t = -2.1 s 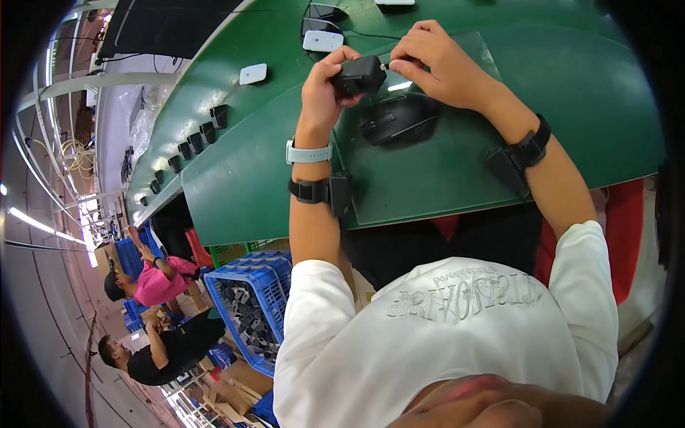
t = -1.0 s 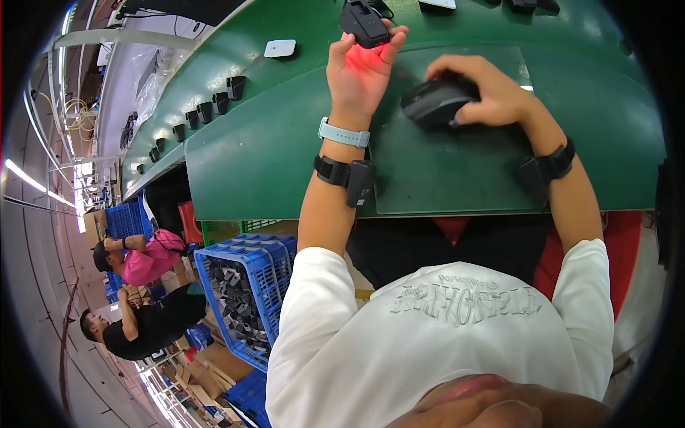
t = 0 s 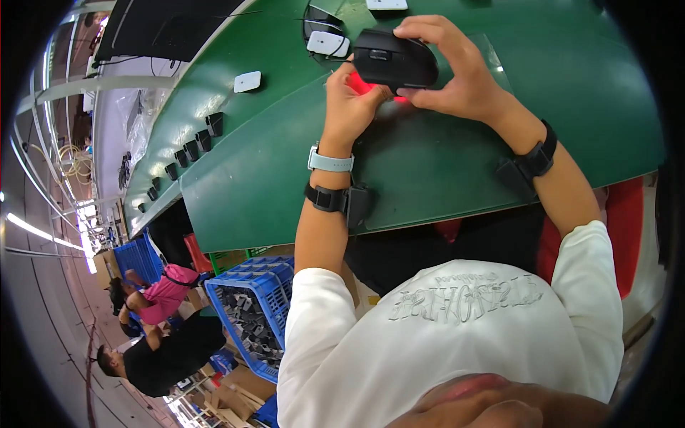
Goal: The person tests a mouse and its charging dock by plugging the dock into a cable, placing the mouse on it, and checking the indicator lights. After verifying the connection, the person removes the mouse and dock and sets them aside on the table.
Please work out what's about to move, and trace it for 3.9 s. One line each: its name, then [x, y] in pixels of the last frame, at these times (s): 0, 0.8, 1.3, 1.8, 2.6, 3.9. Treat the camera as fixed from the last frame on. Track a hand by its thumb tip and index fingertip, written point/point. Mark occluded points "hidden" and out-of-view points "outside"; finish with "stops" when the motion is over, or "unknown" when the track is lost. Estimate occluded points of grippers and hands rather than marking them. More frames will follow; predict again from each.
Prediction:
black wireless mouse: [394, 60] [395, 56] [411, 118] [416, 121] stops
black charging cable: [342, 59] [338, 61] [373, 39] [399, 49] [404, 58] [424, 33]
black charging dock with white base: [372, 83] [377, 77] [342, 69] [356, 78] [364, 93] hidden
left hand: [389, 87]/[382, 68] [390, 85]/[375, 64] [378, 65]/[352, 53] [394, 73]/[373, 56] [401, 84]/[381, 67] [236, 99]/[218, 88]
right hand: [412, 83]/[398, 32] [405, 88]/[399, 28] [437, 130]/[399, 100] [412, 67]/[404, 47] [404, 60]/[393, 46] [426, 37]/[426, 33]

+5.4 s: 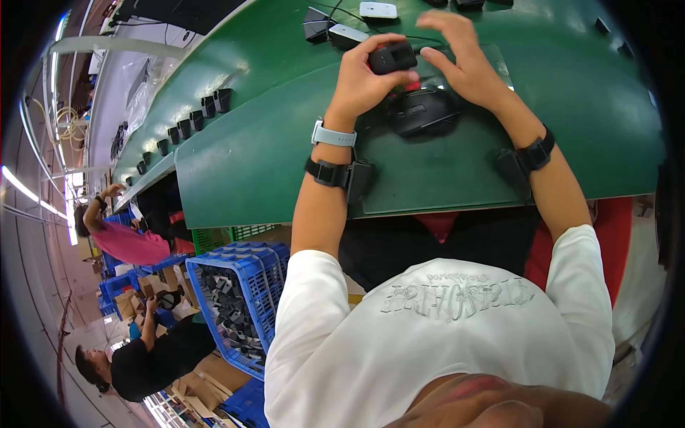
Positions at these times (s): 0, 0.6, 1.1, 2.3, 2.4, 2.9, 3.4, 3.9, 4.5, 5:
black wireless mouse: [423, 112] [435, 42] [430, 33] [416, 106] [416, 112] [422, 114] stops
black charging cable: [420, 50] [335, 15] [360, 27] [378, 25] [393, 30] [425, 50] [425, 52] [420, 49] [429, 35] [423, 41]
black charging dock with white base: [392, 58] [352, 36] [399, 51] [370, 45] [376, 47] [398, 62] [395, 64] [387, 61] [276, 77] [227, 92]
left hand: [414, 82]/[407, 44] [344, 37]/[348, 13] [411, 70]/[383, 34] [385, 54]/[358, 31] [390, 57]/[369, 38] [411, 73]/[399, 55] [411, 74]/[399, 54] [415, 79]/[399, 44] [254, 72]/[235, 64] [301, 27]/[301, 21]
right hand: [428, 49]/[425, 23] [453, 64]/[426, 30] [431, 59]/[430, 16] [438, 117]/[411, 81] [439, 124]/[411, 91] [430, 56]/[422, 40] [430, 59]/[422, 46] [428, 55]/[426, 46] [432, 41]/[434, 36] [431, 44]/[432, 41]

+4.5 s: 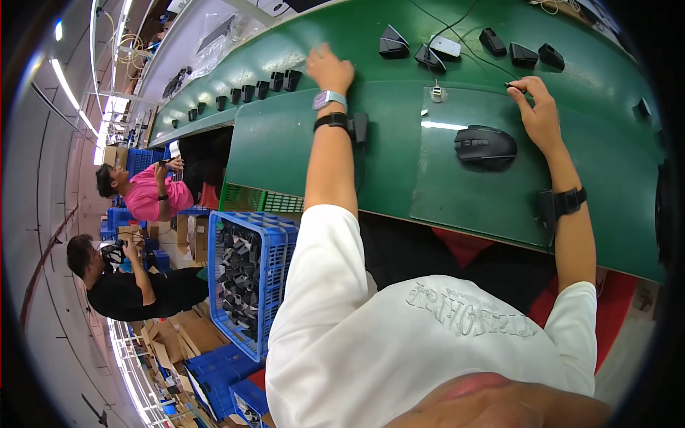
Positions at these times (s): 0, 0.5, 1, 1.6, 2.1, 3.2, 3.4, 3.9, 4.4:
black wireless mouse: [485, 147] [485, 147] [485, 147] [485, 147] [518, 84] [520, 78] [491, 83] [498, 99] [484, 149]
black charging cable: [512, 85] [506, 87] [501, 96] [479, 55] [452, 44] [486, 70] [479, 64] [458, 49] [494, 73]
black charging dock with white base: [388, 72] [327, 68] stops
black charging dock with white base: [393, 49] [420, 42] [478, 90] [463, 69] [467, 65] [498, 93] [465, 88] [463, 71] [471, 79]
left hand: [348, 60]/[333, 47] [411, 39]/[411, 33] [475, 93]/[481, 78] [454, 60]/[466, 66] [464, 67]/[466, 53] [494, 103]/[491, 76] [482, 106]/[477, 79] [465, 73]/[467, 54] [480, 87]/[473, 70]
right hand: [513, 90]/[515, 86] [512, 93]/[513, 90] [507, 102]/[509, 102] [505, 135]/[502, 94] [531, 97]/[522, 68] [518, 97]/[528, 63] [497, 108]/[509, 66] [505, 124]/[509, 81] [497, 137]/[494, 108]

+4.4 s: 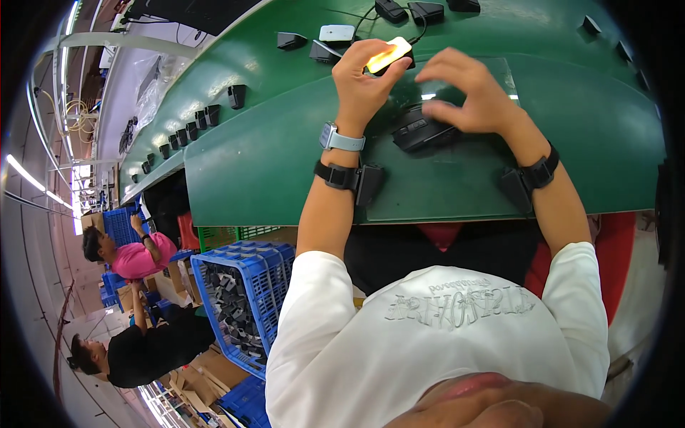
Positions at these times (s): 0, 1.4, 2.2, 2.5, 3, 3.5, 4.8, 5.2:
black charging cable: [414, 40] [454, 60] [452, 61] [454, 60] [441, 61] [438, 59] [436, 58] [440, 48]
black charging dock with white base: [390, 56] [427, 73] [423, 74] [423, 74] [396, 72] [395, 71] hidden [244, 89]
black charging dock with white base: [291, 41] [291, 41] [291, 41] [291, 41] [291, 41] [291, 41] [291, 41] [357, 21]
left hand: [403, 60]/[389, 45] [436, 83]/[432, 62] [436, 84]/[427, 61] [436, 83]/[425, 59] [425, 69]/[412, 59] [432, 84]/[408, 55] [263, 62]/[257, 49] [327, 21]/[343, 18]
right hand: [436, 110]/[423, 80] [442, 70]/[439, 58] [441, 71]/[441, 56] [442, 70]/[440, 55] [441, 68]/[438, 58] [443, 63]/[436, 53] [440, 61]/[441, 58] [448, 52]/[445, 52]

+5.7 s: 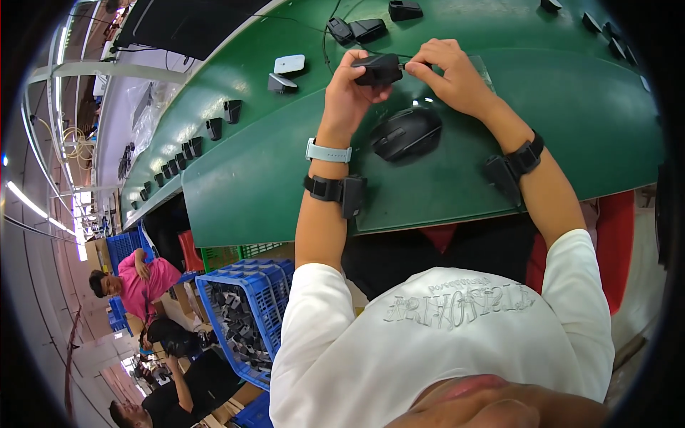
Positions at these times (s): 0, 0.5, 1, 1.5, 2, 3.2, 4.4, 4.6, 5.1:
black wireless mouse: [407, 134] [407, 134] [407, 134] [428, 58] [421, 53] [426, 61] [405, 59] [407, 60] [404, 128]
black charging cable: [407, 66] [415, 64] [346, 45] hidden hidden hidden hidden hidden hidden
black charging dock with white base: [377, 71] [388, 69] [361, 62] [363, 58] [392, 56] [394, 62] [377, 79] [378, 79] [369, 56]
left hand: [356, 61]/[367, 58] [364, 55]/[379, 62] [352, 58]/[378, 55] [347, 53]/[354, 40] [399, 71]/[377, 40] [404, 86]/[378, 45] [397, 88]/[387, 63] [399, 89]/[386, 62] [378, 64]/[354, 43]
right hand: [413, 69]/[417, 69] [416, 64]/[418, 67] [429, 85]/[420, 39] [444, 69]/[411, 33] [421, 60]/[416, 22] [439, 74]/[427, 26] [407, 94]/[423, 40] [407, 92]/[426, 39] [427, 137]/[397, 106]

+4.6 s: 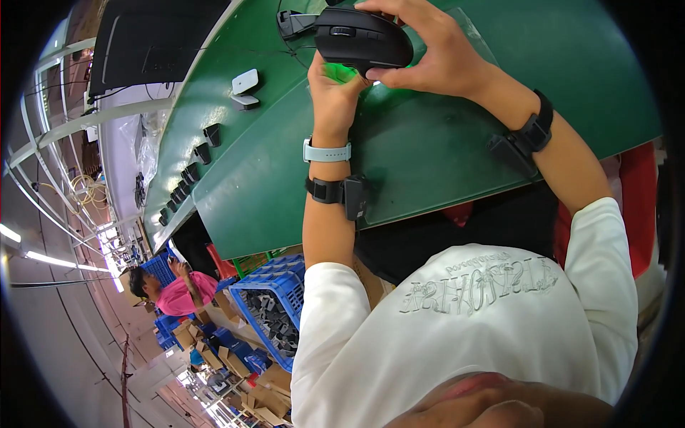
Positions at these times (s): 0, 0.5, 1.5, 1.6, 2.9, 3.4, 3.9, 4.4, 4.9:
black wireless mouse: [364, 40] [389, 112] [399, 118] [399, 118] [399, 118] [399, 118] [399, 118] [399, 118] [392, 118]
black charging cable: hidden hidden [378, 33] [380, 32] [393, 10] [386, 12] [375, 39] [384, 43] [279, 48]
black charging dock with white base: [342, 67] [313, 50] [337, 70] [339, 69] hidden [208, 150] stops
black charging dock with white base: [245, 102] [245, 102] [245, 102] [245, 102] [245, 102] [256, 63] [353, 52] [364, 52] [305, 66]
left hand: [374, 69]/[353, 43] [342, 48]/[310, 33] [377, 62]/[356, 46] [377, 62]/[357, 46] [230, 100]/[222, 117] [270, 61]/[241, 53] [371, 63]/[341, 35] [369, 66]/[357, 36] [301, 59]/[305, 46]
right hand: [378, 74]/[377, 10] [417, 116]/[375, 90] [386, 36]/[370, 26] [386, 35]/[371, 26] [397, 14]/[397, 9] [391, 20]/[400, 19] [382, 38]/[387, 37] [383, 44]/[391, 42] [421, 126]/[377, 96]

